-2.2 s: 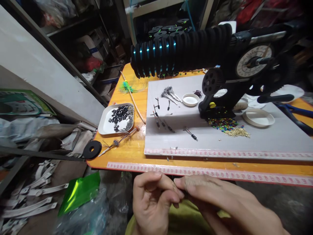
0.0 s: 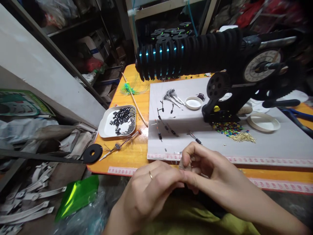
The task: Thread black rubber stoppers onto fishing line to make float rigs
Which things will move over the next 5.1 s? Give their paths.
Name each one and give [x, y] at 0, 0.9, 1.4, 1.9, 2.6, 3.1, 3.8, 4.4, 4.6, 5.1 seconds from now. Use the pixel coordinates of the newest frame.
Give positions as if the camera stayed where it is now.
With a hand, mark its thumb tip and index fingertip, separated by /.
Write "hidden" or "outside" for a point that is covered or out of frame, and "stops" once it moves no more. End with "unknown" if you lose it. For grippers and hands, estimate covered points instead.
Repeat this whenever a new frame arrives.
fishing line rig with black stoppers and swivel: [180, 169] [180, 160] [190, 156] [178, 157] [179, 156] [180, 156] [171, 151] [171, 151] [167, 151] [166, 149]
left hand: [179, 184]/[188, 178] [170, 167]/[174, 160] [182, 164]/[197, 162] [171, 161]/[177, 162] [169, 155]/[176, 155] [173, 158]/[179, 158] [169, 152]/[172, 159] [164, 152]/[169, 155] [164, 150]/[164, 154] [167, 149]/[165, 153]
right hand: [178, 171]/[186, 170] [202, 172]/[201, 172] [204, 163]/[202, 163] [195, 162]/[182, 158] [195, 163]/[184, 166] [191, 160]/[190, 169] [181, 164]/[174, 169] [178, 154]/[171, 155] [177, 151]/[170, 152] [176, 151]/[170, 151]

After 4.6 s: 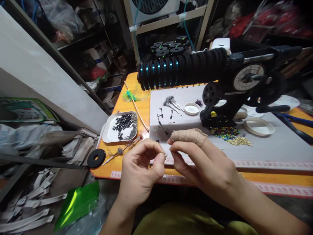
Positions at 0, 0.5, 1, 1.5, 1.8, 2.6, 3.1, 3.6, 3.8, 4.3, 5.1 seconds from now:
fishing line rig with black stoppers and swivel: [166, 154] [166, 152] [166, 153] [167, 153] [167, 153] [172, 161] [173, 162] [172, 165] [174, 167] [170, 166] [164, 158]
left hand: [164, 153]/[163, 157] [166, 153]/[165, 156] [166, 153]/[165, 156] [168, 153]/[166, 156] [168, 154]/[166, 156] [164, 163]/[165, 164] [167, 167]/[172, 164] [171, 167]/[172, 171] [170, 170]/[173, 172] [167, 169]/[168, 170] [154, 162]/[161, 156]
right hand: [176, 154]/[169, 155] [175, 155]/[169, 154] [174, 158]/[169, 155] [172, 154]/[170, 154] [175, 153]/[172, 155] [180, 160]/[179, 164] [180, 163]/[179, 167] [175, 164]/[172, 171] [173, 166]/[181, 176] [183, 169]/[168, 168] [174, 159]/[170, 163]

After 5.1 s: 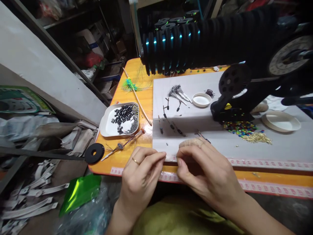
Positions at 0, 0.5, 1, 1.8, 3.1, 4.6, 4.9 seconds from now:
fishing line rig with black stoppers and swivel: [170, 155] [166, 154] [169, 152] [172, 152] [190, 168] [178, 148] [180, 147]
left hand: [159, 159]/[167, 154] [156, 155]/[160, 157] [156, 155]/[160, 156] [156, 155]/[160, 155] [186, 167]/[203, 157] [192, 157]/[207, 166] [197, 154]/[209, 166]
right hand: [182, 158]/[179, 162] [174, 155]/[174, 156] [178, 154]/[178, 156] [184, 155]/[184, 157] [206, 177]/[205, 184] [203, 189]/[198, 199] [220, 205]/[222, 227]

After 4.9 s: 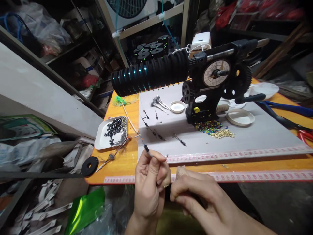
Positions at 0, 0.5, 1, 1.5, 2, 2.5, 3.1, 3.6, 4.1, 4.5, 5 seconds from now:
fishing line rig with black stoppers and swivel: [148, 151] [181, 182] [182, 183] [181, 184] [179, 187] [179, 182] [166, 172] [157, 169] [156, 178] [153, 177] [148, 169]
red-handled scissors: [302, 133] [302, 133] [302, 133] [302, 133] [302, 133] [302, 133] [302, 133] [260, 170] [208, 217] [196, 217] [234, 205]
left hand: [158, 154]/[164, 162] [173, 178]/[182, 178] [178, 184]/[185, 184] [179, 184]/[184, 186] [180, 185]/[181, 192] [170, 175]/[174, 168] [176, 175]/[171, 177] [168, 174]/[170, 179] [158, 177]/[167, 187] [154, 178]/[164, 189] [154, 178]/[161, 191]
right hand: [179, 193]/[178, 209] [192, 192]/[187, 203] [189, 191]/[187, 200] [188, 184]/[187, 195] [185, 183]/[186, 191] [187, 192]/[185, 200] [264, 173]/[254, 166] unknown

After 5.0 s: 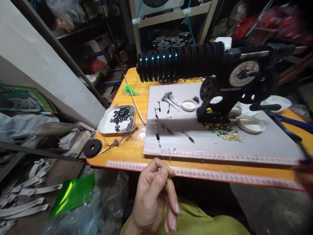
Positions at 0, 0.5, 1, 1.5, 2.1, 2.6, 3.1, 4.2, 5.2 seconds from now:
fishing line rig with black stoppers and swivel: [160, 155] [154, 138] [147, 138] [154, 139] [158, 138] [160, 138] [163, 137] [150, 130] [160, 177]
left hand: [163, 166]/[172, 177] [165, 181]/[167, 191] [150, 149]/[151, 145] [163, 189]/[174, 212] [150, 182]/[155, 170] [142, 167]/[137, 154] [198, 187]/[204, 172] [149, 132]/[160, 143] [155, 162]/[172, 182]

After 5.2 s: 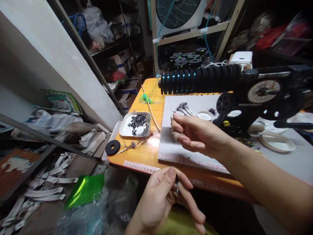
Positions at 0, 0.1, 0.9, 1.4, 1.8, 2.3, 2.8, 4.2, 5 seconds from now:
fishing line rig with black stoppers and swivel: [177, 181] [176, 180] [170, 135] [172, 154] [172, 164] [172, 176] [173, 186] [175, 161] [173, 165]
left hand: [171, 166]/[189, 186] [171, 167]/[189, 189] [170, 133]/[177, 144] [167, 153]/[183, 169] [168, 163]/[184, 177] [167, 171]/[186, 186] [168, 177]/[184, 195] [175, 152]/[177, 165] [169, 163]/[181, 176]
right hand: [171, 115]/[180, 131] [171, 115]/[179, 131] [169, 113]/[173, 133] [169, 114]/[182, 132] [168, 115]/[179, 134] [169, 116]/[180, 134] [169, 115]/[180, 134] [172, 114]/[180, 132] [169, 115]/[177, 132]

